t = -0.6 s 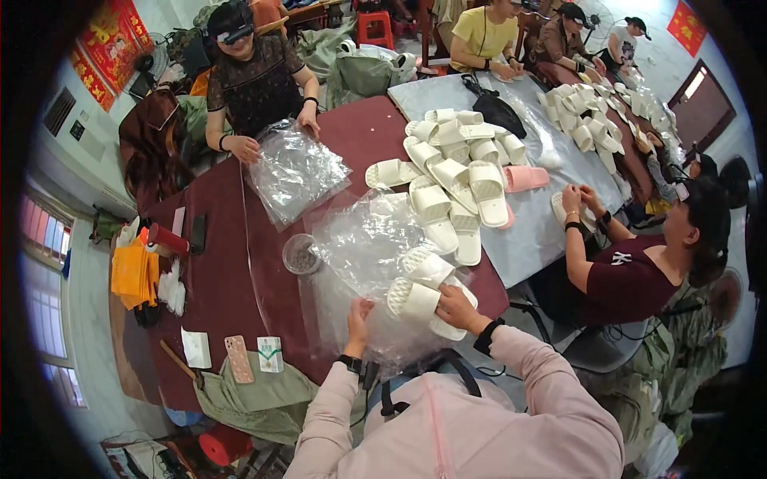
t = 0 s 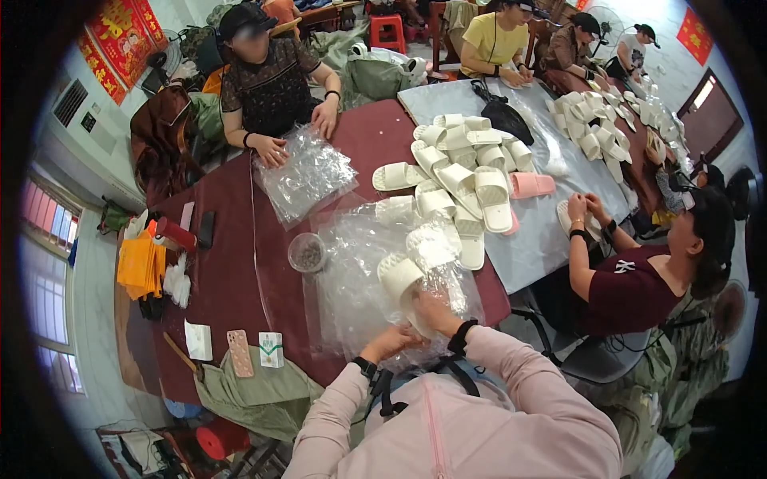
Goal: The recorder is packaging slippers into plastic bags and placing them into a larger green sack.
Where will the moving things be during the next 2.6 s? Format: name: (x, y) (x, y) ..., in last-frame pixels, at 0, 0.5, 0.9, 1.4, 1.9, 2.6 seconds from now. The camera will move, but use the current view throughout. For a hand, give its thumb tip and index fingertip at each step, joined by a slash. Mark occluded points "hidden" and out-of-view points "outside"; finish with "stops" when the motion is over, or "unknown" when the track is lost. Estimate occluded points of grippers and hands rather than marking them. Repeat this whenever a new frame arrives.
white slipper: (409, 291) (408, 287) (409, 280) (458, 217) (453, 234) (456, 229)
white slipper: (436, 261) (428, 269) (437, 270) (480, 198) (486, 215) (489, 215)
clear plastic bag: (419, 275) (416, 285) (421, 279) (471, 208) (471, 221) (473, 219)
left hand: (418, 335)/(419, 323) (418, 331)/(425, 312) (417, 325)/(427, 308) (355, 323)/(320, 312) (366, 323)/(338, 314) (367, 316)/(343, 305)
right hand: (417, 302)/(419, 290) (445, 342)/(446, 332) (444, 315)/(429, 294) (503, 225)/(496, 212) (456, 270)/(452, 240) (420, 283)/(410, 260)

